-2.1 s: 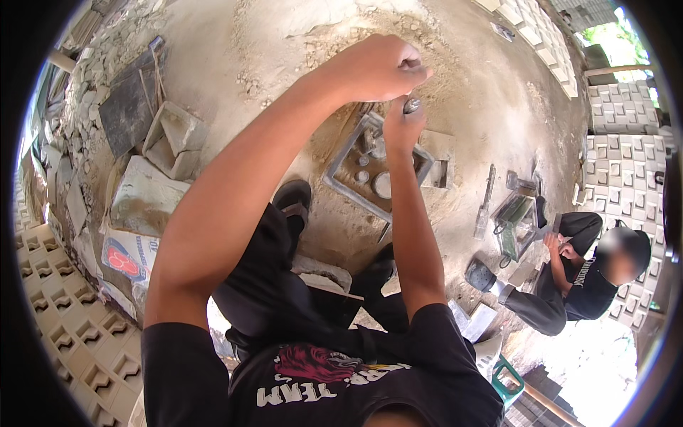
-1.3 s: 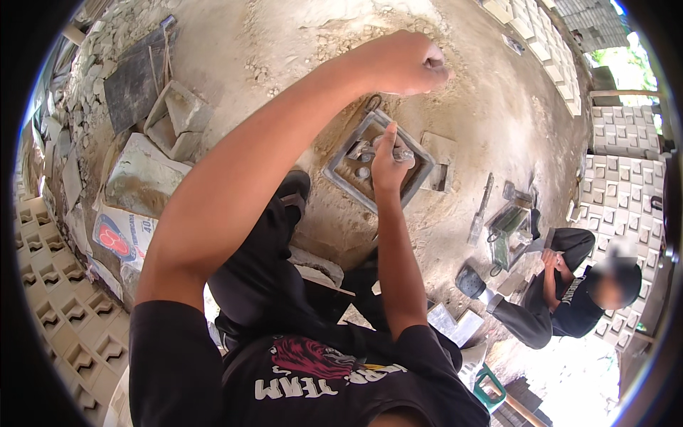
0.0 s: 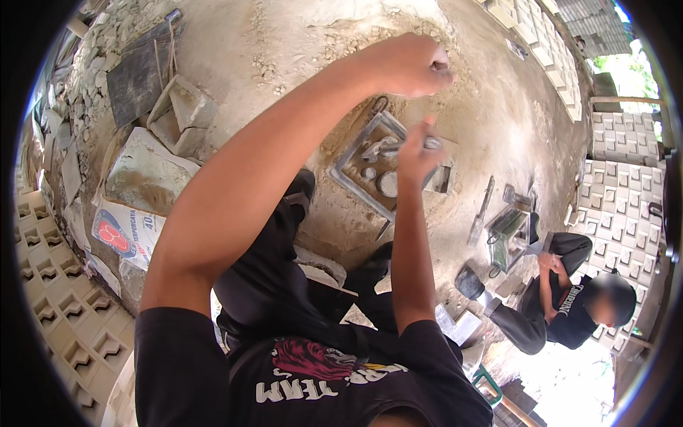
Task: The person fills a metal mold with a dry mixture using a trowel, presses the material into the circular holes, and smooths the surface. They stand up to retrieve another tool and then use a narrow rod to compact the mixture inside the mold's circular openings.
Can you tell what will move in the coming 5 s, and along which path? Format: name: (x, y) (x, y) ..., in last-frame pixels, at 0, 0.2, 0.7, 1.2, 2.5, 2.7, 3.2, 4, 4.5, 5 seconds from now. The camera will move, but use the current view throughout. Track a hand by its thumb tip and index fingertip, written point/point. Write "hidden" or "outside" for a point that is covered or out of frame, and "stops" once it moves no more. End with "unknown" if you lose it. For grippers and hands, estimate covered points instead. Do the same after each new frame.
metal tamping rod with flat head: (395, 148) (397, 143) (390, 135) (384, 150) (403, 177) (396, 177) (400, 183) (405, 192) (407, 176) (402, 161)
right hand: (421, 117)/(407, 139) (433, 113)/(415, 132) (418, 101)/(402, 119) (411, 125)/(395, 147) (373, 168)/(382, 182) (397, 167)/(399, 186) (408, 173)/(408, 203) (458, 186)/(430, 204) (459, 162)/(429, 172) (432, 132)/(420, 158)

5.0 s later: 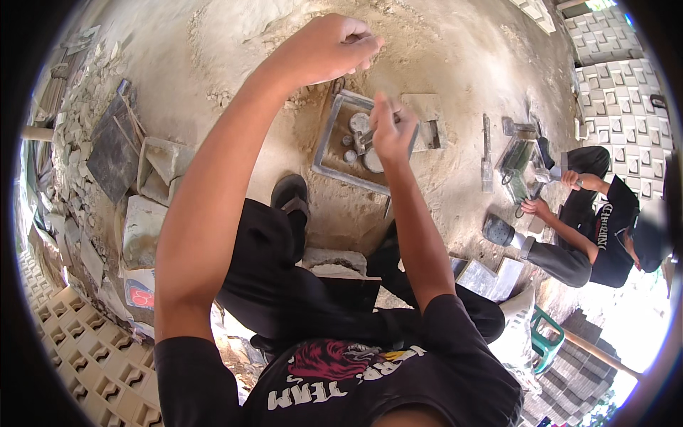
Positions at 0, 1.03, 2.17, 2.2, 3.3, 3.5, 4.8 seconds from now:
metal tamping rod with flat head: (369, 136) (400, 134) (385, 176) (385, 173) (376, 120) (380, 126) (407, 198)
left hand: (381, 48)/(368, 51) (398, 60)/(379, 63) (399, 71)/(388, 67) (400, 75)/(388, 70) (436, 75)/(420, 65) (432, 79)/(418, 71) (393, 119)/(385, 101)
right hand: (389, 95)/(387, 127) (431, 105)/(441, 131) (437, 144)/(425, 170) (430, 140)/(422, 171) (396, 133)/(385, 154) (400, 139)/(388, 151) (412, 145)/(416, 145)

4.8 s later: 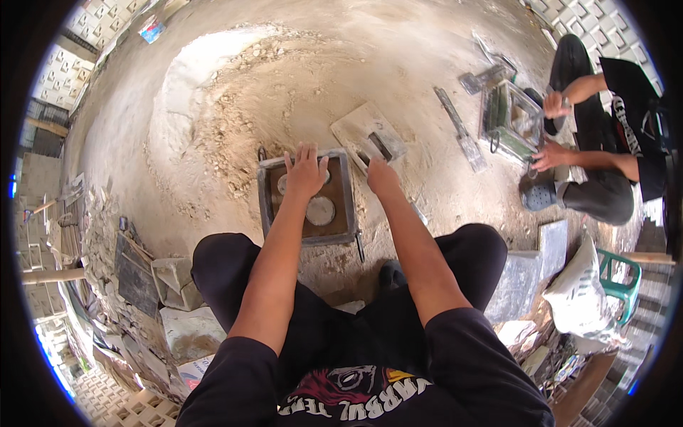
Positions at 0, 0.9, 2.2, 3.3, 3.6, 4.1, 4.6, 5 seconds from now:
flat rectangular trowel: (368, 137) (343, 119) (309, 189) (285, 175) (326, 136) (368, 112) (318, 118) (330, 106)
left hand: (326, 159)/(313, 145) (301, 154)/(294, 151) (258, 161)/(272, 170) (276, 171)/(280, 179) (251, 154)/(253, 157) (306, 163)/(288, 150) stops
right hand: (368, 169)/(374, 166) (344, 116)/(356, 118) (303, 181)/(314, 192) (295, 141)/(289, 145) (339, 115)/(344, 128) (366, 113)/(386, 112) (307, 106)/(323, 106) (332, 106)/(346, 105)

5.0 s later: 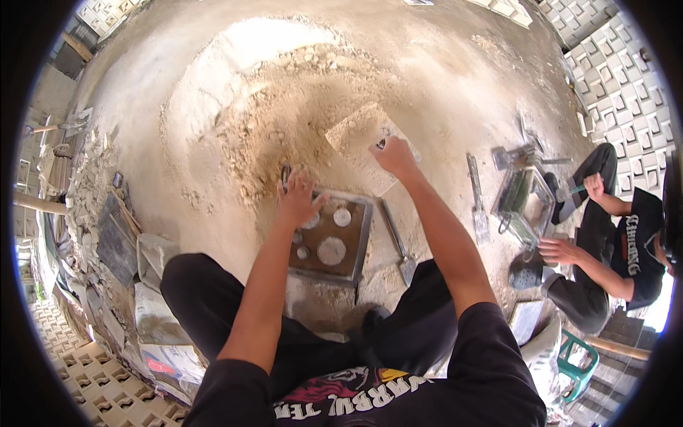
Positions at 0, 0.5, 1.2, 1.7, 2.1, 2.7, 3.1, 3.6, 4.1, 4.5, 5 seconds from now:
flat rectangular trowel: (370, 146) (401, 229) (395, 249) (394, 251) (393, 252) (392, 253) (398, 257) (413, 241) (401, 238) (399, 237) (408, 242)
left hand: (327, 196)/(313, 176) (326, 201)/(324, 183) (362, 232)/(362, 222) (348, 232)/(351, 224) (348, 240)/(351, 229) (352, 241)/(355, 230) (351, 236)/(350, 221) (354, 240)/(355, 222) (349, 253)/(348, 240) (351, 277)/(357, 256) (359, 281)/(365, 254)
right hand: (373, 147)/(385, 148) (402, 233)/(412, 224) (391, 255)/(406, 243) (389, 256)/(405, 247) (385, 261)/(398, 257) (387, 265)/(401, 262) (400, 257)/(415, 254) (415, 241)/(429, 240) (404, 239)/(419, 237) (398, 237)/(415, 232) (407, 240)/(423, 236)

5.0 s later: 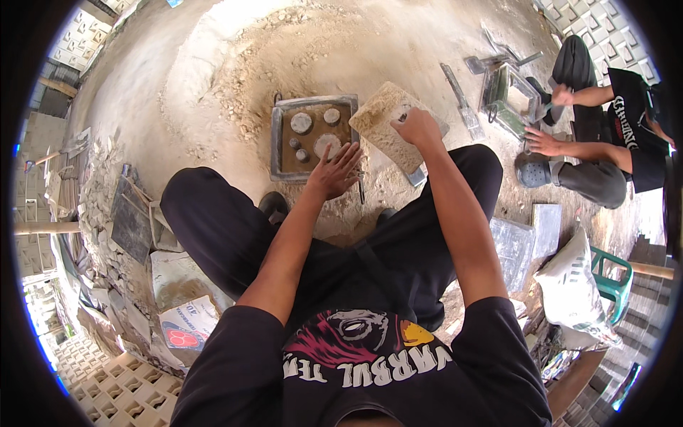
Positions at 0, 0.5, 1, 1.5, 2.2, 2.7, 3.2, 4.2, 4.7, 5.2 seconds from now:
flat rectangular trowel: (396, 127) (366, 124) (311, 141) (326, 110) (341, 75) (330, 77) (330, 76) (333, 75) (328, 120) (311, 124)
left hand: (359, 179)/(359, 150) (301, 128)/(284, 118) (269, 136)/(284, 133) (265, 133)/(279, 130) (292, 118)/(284, 104) (291, 116)/(283, 103) (295, 116)/(284, 102) (281, 118)/(278, 106) (259, 137)/(274, 131) (270, 147)/(282, 150)
right hand: (393, 123)/(409, 122) (367, 125)/(380, 120) (305, 135)/(309, 124) (317, 102)/(322, 95) (333, 70)/(345, 64) (322, 79)/(333, 75) (316, 82)/(327, 76) (340, 72)/(350, 66) (340, 117)/(341, 107) (305, 146)/(308, 143)

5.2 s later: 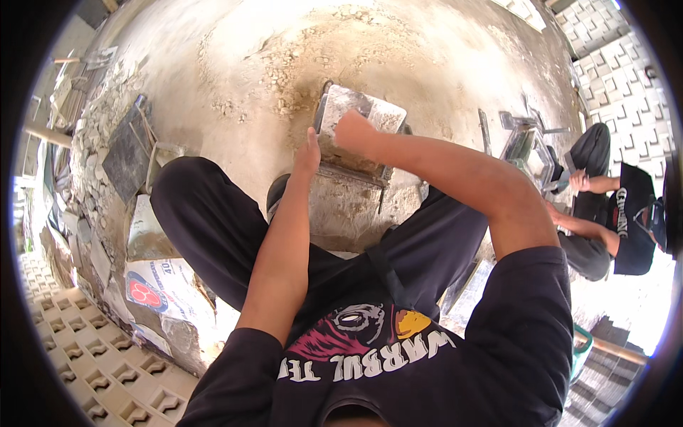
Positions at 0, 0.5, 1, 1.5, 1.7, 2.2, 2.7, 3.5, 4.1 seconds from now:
flat rectangular trowel: (361, 123) (419, 114) (434, 138) (423, 103) (405, 86) (369, 87) (393, 75) (400, 103) (445, 127)
left hand: (309, 130)/(316, 138) (347, 166)/(341, 167) (345, 140)/(338, 127) (345, 109)/(336, 93) (351, 108)/(341, 92) (357, 111)/(343, 94) (351, 102)/(344, 94) (336, 99)/(352, 111) (382, 160)/(376, 134)
right hand: (348, 141)/(350, 140) (418, 123)/(427, 122) (434, 137)/(443, 138) (425, 100)/(436, 102) (405, 82)/(415, 82) (370, 81)/(379, 82) (398, 78)/(406, 80) (397, 113)/(408, 109) (443, 129)/(451, 133)

